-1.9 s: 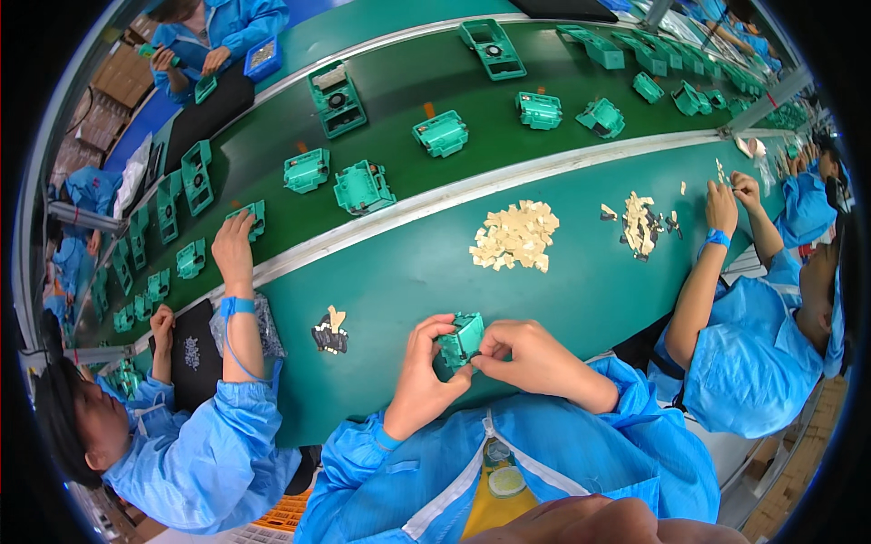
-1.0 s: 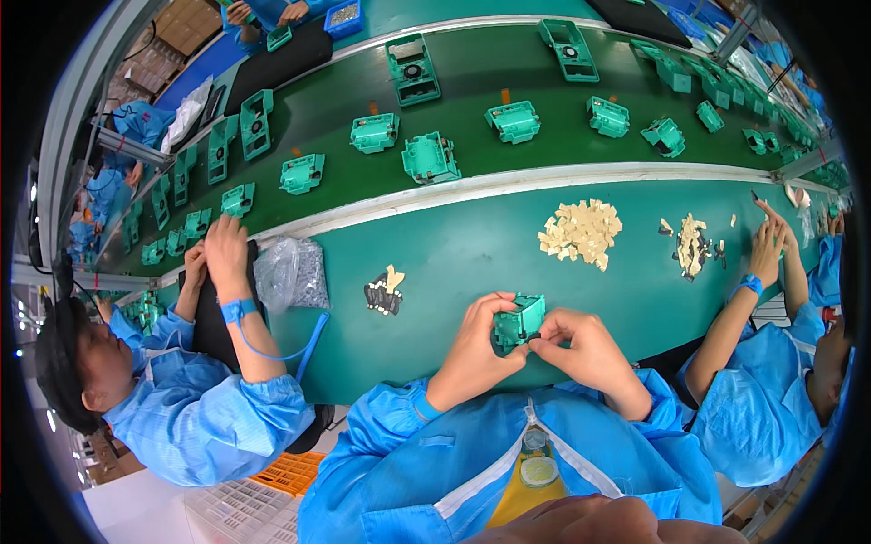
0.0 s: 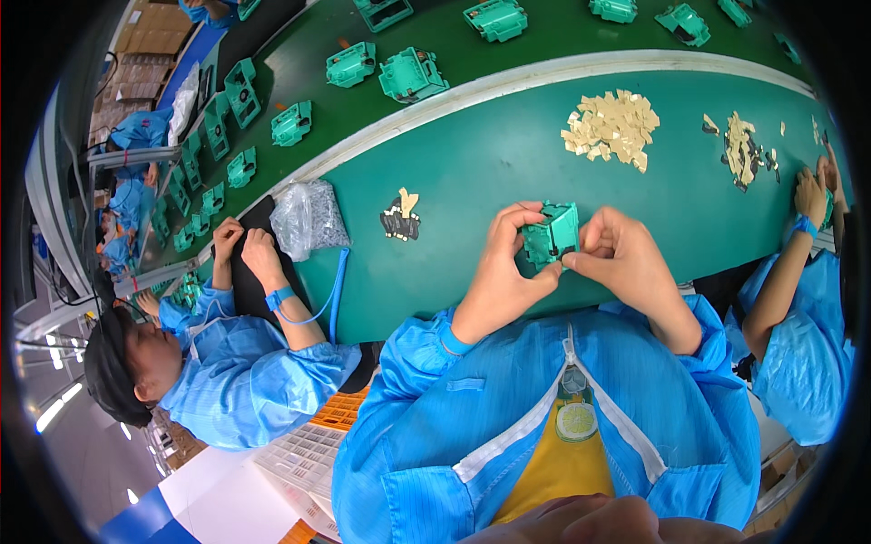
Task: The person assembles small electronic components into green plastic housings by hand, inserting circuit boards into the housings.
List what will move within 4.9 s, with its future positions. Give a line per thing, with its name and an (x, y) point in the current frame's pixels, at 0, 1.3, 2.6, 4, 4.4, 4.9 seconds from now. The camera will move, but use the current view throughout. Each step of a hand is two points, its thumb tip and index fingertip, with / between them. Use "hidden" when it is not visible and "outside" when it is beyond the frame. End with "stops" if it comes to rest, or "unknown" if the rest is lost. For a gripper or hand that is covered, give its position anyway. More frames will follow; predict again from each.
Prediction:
green plastic housing: (550, 234) (544, 230) (520, 24) stops
small black flexible circuit strip: hidden hidden (409, 212) (591, 145) (594, 139) (599, 137)
left hand: (552, 268)/(544, 218) (562, 264)/(543, 200) (416, 211)/(405, 209) (584, 152)/(579, 136) (588, 146)/(579, 132) (596, 144)/(592, 130)
right hand: (570, 257)/(590, 251) (582, 231)/(581, 210) (583, 89)/(576, 87) (595, 152)/(593, 153) (604, 145)/(601, 147) (609, 143)/(602, 138)

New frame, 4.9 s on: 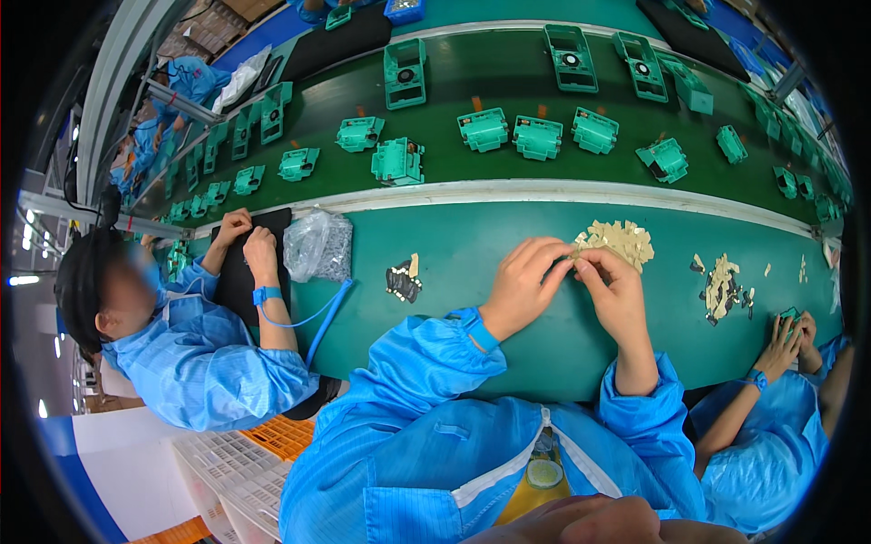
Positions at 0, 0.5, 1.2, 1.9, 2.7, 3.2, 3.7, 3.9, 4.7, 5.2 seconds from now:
small black flexible circuit strip: (573, 257) (582, 256) (590, 258) (596, 261) (607, 263) (611, 264) (616, 262) (627, 262) (666, 238) (663, 236)
left hand: (568, 263)/(568, 250) (574, 265)/(575, 254) (583, 267)/(584, 257) (589, 271)/(591, 265) (599, 271)/(601, 266) (604, 271)/(606, 265) (603, 265)/(603, 260) (602, 260)/(601, 255) (639, 254)/(634, 252) (636, 257)/(637, 252)
right hand: (580, 264)/(576, 258) (588, 264)/(585, 257) (596, 268)/(593, 263) (604, 268)/(604, 266) (614, 268)/(614, 268) (619, 269)/(620, 267) (625, 266)/(625, 266) (630, 264)/(629, 264) (668, 242)/(665, 240) (667, 243)/(662, 235)

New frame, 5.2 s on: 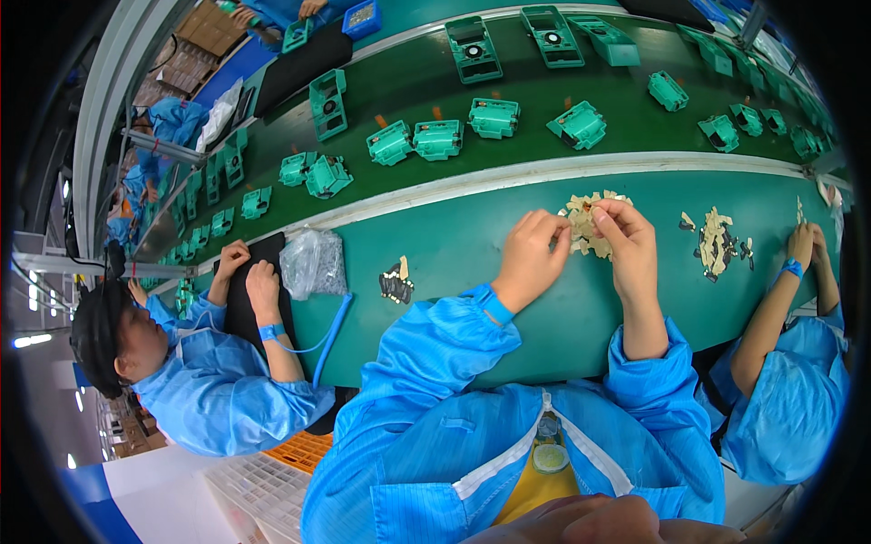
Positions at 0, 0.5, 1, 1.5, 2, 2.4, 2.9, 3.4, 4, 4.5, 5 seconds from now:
small black flexible circuit strip: (591, 207) (575, 220) (579, 220) (585, 228) (593, 230) (597, 230) (604, 231) (597, 212) (605, 207) (616, 241) (621, 240)
left hand: (567, 233)/(566, 228) (566, 227)/(570, 220) (572, 230)/(570, 225) (577, 235)/(577, 229) (585, 237)/(585, 231) (589, 237)/(590, 232) (595, 237)/(596, 232) (590, 219)/(588, 214) (598, 214)/(597, 208) (598, 256)/(612, 246) (605, 259)/(620, 250)
right hand: (595, 213)/(590, 206) (583, 230)/(580, 221) (586, 228)/(591, 220) (591, 235)/(592, 230) (598, 237)/(601, 232) (605, 237)/(605, 231) (613, 236)/(613, 232) (633, 212)/(635, 212) (634, 204)/(634, 214) (616, 229)/(627, 252) (620, 237)/(633, 257)

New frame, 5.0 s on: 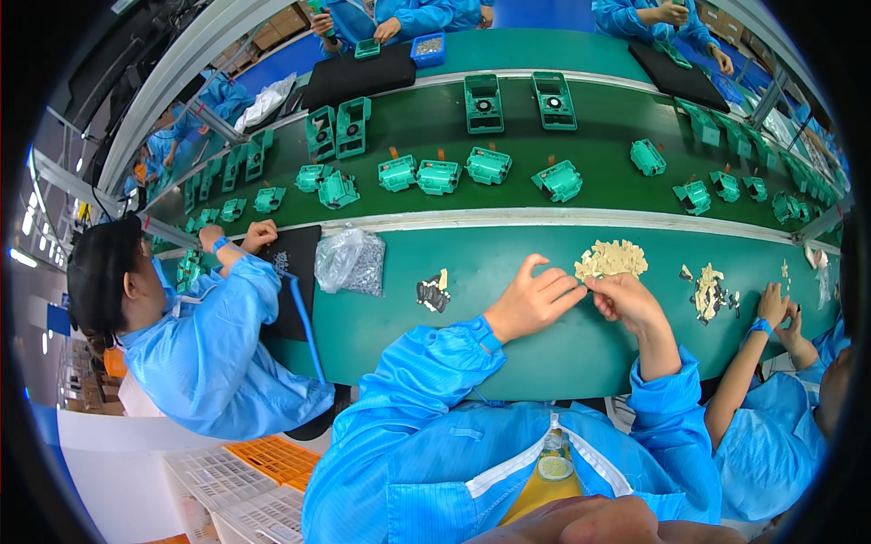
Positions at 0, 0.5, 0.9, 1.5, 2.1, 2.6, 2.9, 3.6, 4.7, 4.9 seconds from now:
small black flexible circuit strip: (585, 283) (597, 286) (463, 279) (260, 451) (553, 300) (656, 237) (698, 198) (683, 247) (674, 246) (684, 245)
left hand: (567, 297)/(581, 290) (578, 299)/(589, 290) (574, 291)/(576, 281) (578, 289)/(581, 282) (580, 292)/(585, 286) (588, 300)/(593, 295) (591, 306)/(596, 300) (608, 288)/(615, 265) stops
right hand: (585, 280)/(596, 300) (603, 276)/(603, 284) (519, 328)/(508, 291) (435, 361)/(384, 345) (625, 307)/(592, 267) (653, 288)/(663, 235) (672, 229)/(702, 203) (657, 282)/(685, 254) (650, 277)/(675, 250) (658, 273)/(685, 250)

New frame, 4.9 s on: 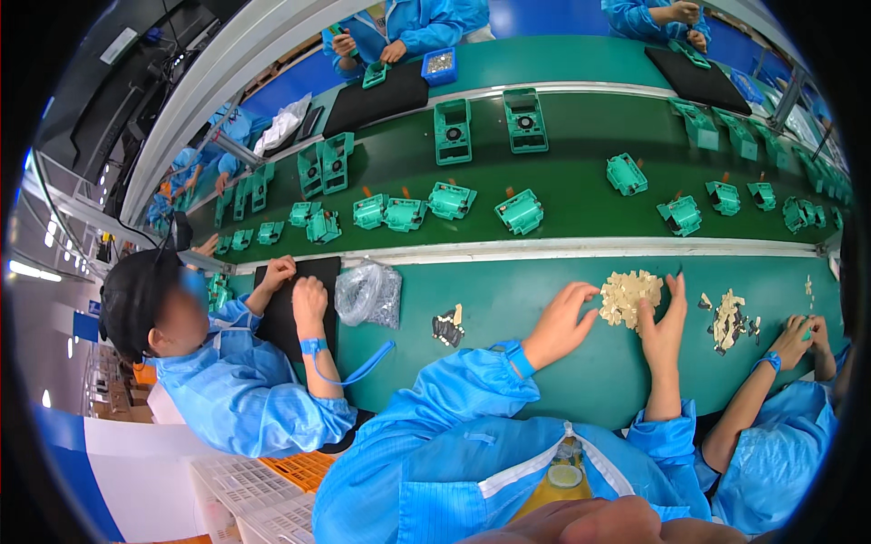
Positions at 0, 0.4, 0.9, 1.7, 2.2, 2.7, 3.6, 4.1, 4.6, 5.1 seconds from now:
green plastic housing: (795, 214) (795, 214) (795, 214) (795, 214) (795, 214) (792, 210) (740, 174) (598, 363) (614, 343) (615, 348)
small black flexible circuit strip: (680, 268) (730, 277) (731, 276) (724, 276) (734, 227) hidden hidden (587, 294) (665, 309) (648, 319)
right hand: (651, 300)/(682, 274) (699, 292)/(728, 281) (706, 293)/(728, 281) (709, 292)/(724, 282) (722, 243)/(735, 232) (788, 213)/(802, 204) (751, 178)/(771, 158) (599, 361)/(599, 296) (650, 351)/(665, 313) (637, 356)/(649, 328)

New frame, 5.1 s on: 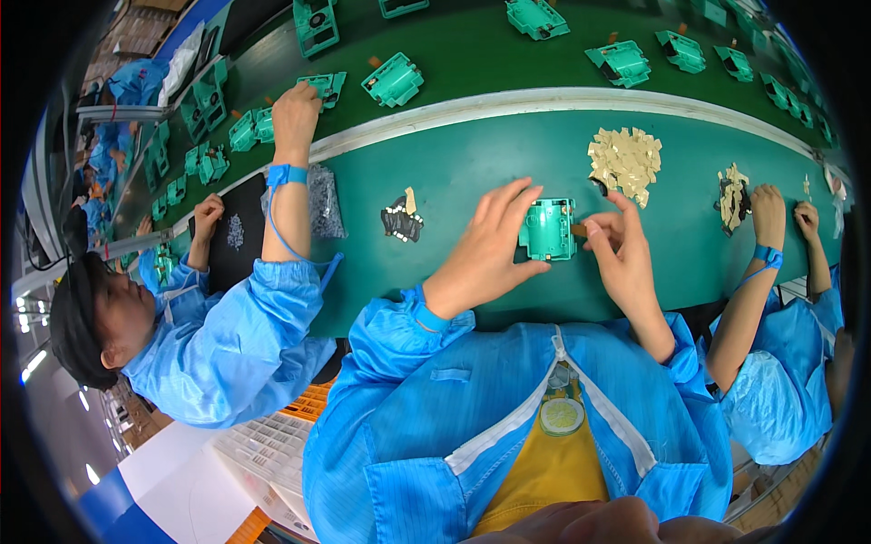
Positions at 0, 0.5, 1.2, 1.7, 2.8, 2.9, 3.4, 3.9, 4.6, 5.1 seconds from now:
green plastic housing: (548, 228) (537, 207) (553, 242) (533, 235) (531, 233) (531, 234) (535, 239) stops
small black flexible circuit strip: (599, 185) (589, 175) (609, 238) (582, 260) (576, 264) stops
left hand: (541, 268)/(539, 189) (513, 225)/(512, 190) (542, 284)/(561, 215) (538, 272)/(535, 202) (540, 273)/(524, 193) (540, 273)/(524, 193) (542, 279)/(533, 198) (541, 279)/(535, 203) (542, 277)/(534, 205) unknown
right hand: (590, 230)/(602, 195) (586, 225)/(595, 183) (602, 242)/(608, 235) (572, 266)/(584, 265) (566, 270)/(581, 268) stops

